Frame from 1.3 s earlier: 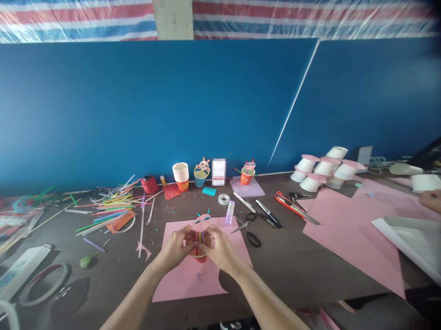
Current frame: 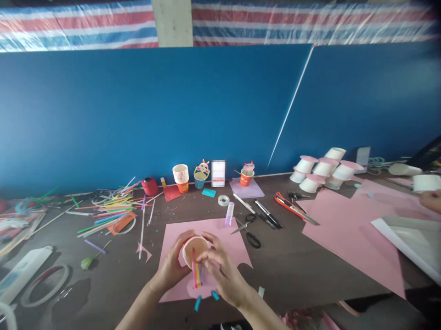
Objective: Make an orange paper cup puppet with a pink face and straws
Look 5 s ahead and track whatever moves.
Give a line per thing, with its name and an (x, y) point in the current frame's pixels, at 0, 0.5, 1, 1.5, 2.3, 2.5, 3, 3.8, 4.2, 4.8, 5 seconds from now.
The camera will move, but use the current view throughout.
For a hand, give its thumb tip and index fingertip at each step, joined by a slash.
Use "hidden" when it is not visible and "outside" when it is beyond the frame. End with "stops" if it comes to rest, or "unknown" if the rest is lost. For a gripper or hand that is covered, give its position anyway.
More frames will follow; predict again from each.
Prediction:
orange paper cup puppet with pink face and straws: (196, 254) (201, 254) (202, 254) (198, 248) (184, 241) (182, 241) (176, 244) (196, 248) (195, 249) (191, 243) (191, 243)
left hand: (198, 262)/(195, 235) (191, 257)/(200, 238) (188, 254)/(197, 247) (195, 259)/(194, 232) (178, 254)/(182, 230) (175, 254)/(180, 229) (170, 257)/(179, 232) (188, 257)/(192, 243) (185, 257)/(190, 253) (192, 256)/(185, 235) (192, 256)/(185, 233)
right hand: (206, 260)/(198, 262) (211, 280)/(202, 267) (206, 277)/(198, 250) (210, 270)/(197, 254) (199, 242)/(196, 245) (198, 240)/(199, 248) (189, 241)/(193, 249) (213, 247)/(211, 249) (215, 247)/(212, 250) (211, 243)/(209, 245) (210, 243)/(209, 244)

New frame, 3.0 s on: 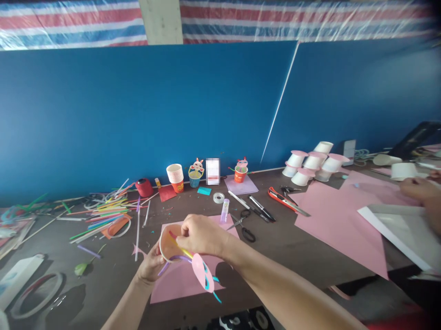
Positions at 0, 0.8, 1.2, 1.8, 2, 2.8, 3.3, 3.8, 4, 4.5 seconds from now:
orange paper cup puppet with pink face and straws: (172, 244) (191, 246) (190, 247) (186, 242) (187, 241) (187, 236) (191, 238) (195, 244) (199, 249) (200, 251)
left hand: (165, 257)/(175, 232) (184, 255)/(187, 241) (181, 256)/(185, 251) (188, 255)/(180, 234) (188, 255)/(181, 232) (180, 240)/(182, 231) (193, 250)/(185, 231) (198, 258)/(187, 241) (202, 264)/(191, 241) (199, 269)/(196, 238)
right hand: (184, 239)/(188, 247) (208, 244)/(205, 246) (210, 243)/(207, 247) (206, 240)/(204, 243) (205, 240)/(204, 241) (214, 218)/(212, 212) (205, 235)/(205, 228) (203, 242)/(202, 240) (203, 242)/(201, 242) (205, 238)/(202, 238)

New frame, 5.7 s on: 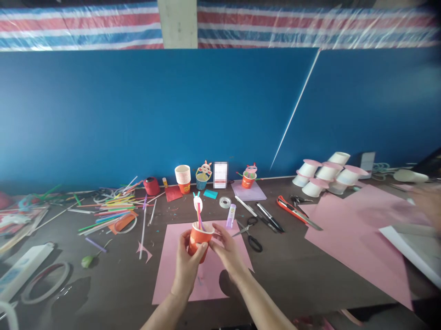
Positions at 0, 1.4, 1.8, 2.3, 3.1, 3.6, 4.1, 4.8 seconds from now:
orange paper cup puppet with pink face and straws: (200, 240) (206, 246) (198, 237) (195, 237) (198, 238) (198, 235) (197, 234) (196, 230)
black-handled scissors: (249, 233) (249, 233) (247, 230) (254, 238) (209, 281) (211, 279) (208, 278) (206, 276)
left hand: (203, 241)/(196, 231) (203, 253)/(207, 240) (193, 243)/(195, 241) (189, 239)/(191, 236) (190, 239)/(191, 238) (191, 240)/(192, 238) (190, 240)/(189, 242) (189, 241)/(189, 243)
right hand: (211, 239)/(213, 225) (211, 250)/(201, 245) (251, 231)/(245, 218) (263, 245)/(260, 241) (214, 278)/(209, 300) (217, 271)/(208, 295) (211, 276)/(208, 297) (209, 273)/(207, 297)

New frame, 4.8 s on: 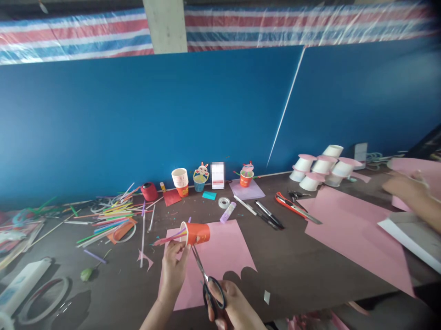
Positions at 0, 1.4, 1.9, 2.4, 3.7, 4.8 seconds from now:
black-handled scissors: (207, 280) (209, 283) (211, 283) (210, 285) (216, 279) (214, 278)
left hand: (189, 246)/(190, 247) (188, 246)/(186, 256) (188, 245)/(188, 253) (187, 243)/(183, 255) (188, 243)/(189, 250) (188, 244)/(192, 247)
right hand: (211, 277)/(210, 302) (207, 281)/(213, 295) (210, 281)/(217, 292) (211, 284)/(213, 295) (214, 281)/(222, 289) (217, 287)/(222, 289)

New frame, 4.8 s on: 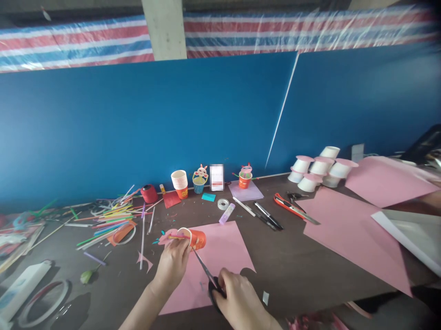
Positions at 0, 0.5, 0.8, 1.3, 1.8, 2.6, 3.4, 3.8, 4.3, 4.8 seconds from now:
orange paper cup puppet with pink face and straws: (194, 239) (203, 244) (189, 234) (195, 239) (201, 241) (202, 243) (200, 240) (203, 247) (207, 255) (208, 255)
black-handled scissors: (212, 279) (211, 277) (213, 278) (209, 278) (207, 274) (208, 272) (224, 289) (257, 239) stops
left hand: (187, 245)/(191, 249) (189, 246)/(191, 251) (179, 238)/(179, 244) (186, 241)/(185, 249) (192, 243)/(188, 254) (194, 244)/(192, 253) (194, 246)/(197, 248) (194, 251)/(203, 253) (196, 246)/(203, 250) (208, 269)/(206, 239)
right hand: (216, 288)/(221, 290) (208, 274)/(215, 288) (213, 275)/(218, 293) (211, 271)/(212, 291) (206, 274)/(208, 287) (208, 270)/(210, 285) (229, 282)/(229, 300) (262, 245)/(263, 247) (214, 253)/(205, 230) (209, 248)/(204, 247)

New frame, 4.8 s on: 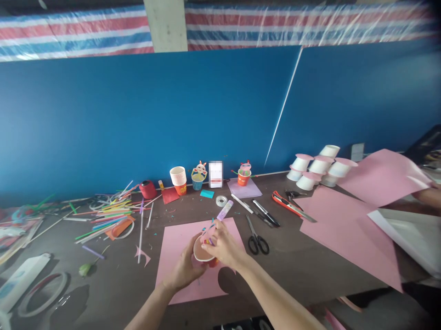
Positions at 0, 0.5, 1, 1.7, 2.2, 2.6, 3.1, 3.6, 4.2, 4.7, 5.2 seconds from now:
orange paper cup puppet with pink face and straws: (205, 250) (201, 249) (198, 248) (200, 250) (200, 250) (198, 248) (196, 248) (198, 250) (202, 252) (200, 259) (197, 255)
left hand: (205, 263)/(203, 234) (204, 261)/(203, 236) (201, 261)/(200, 236) (206, 264)/(203, 238) (204, 263)/(203, 238) (197, 259)/(195, 229) (190, 239)/(194, 229) (191, 241)/(197, 234) (198, 266)/(199, 236) (207, 277)/(205, 246) (197, 268)/(197, 241)
right hand: (206, 243)/(202, 242) (206, 241)/(203, 240) (206, 245)/(203, 246) (206, 251)/(202, 249) (201, 256)/(197, 256) (198, 259)/(193, 249) (204, 292)/(189, 242) (201, 251)/(189, 252) (203, 253)/(196, 247) (209, 265)/(201, 265) (201, 257)/(191, 251)

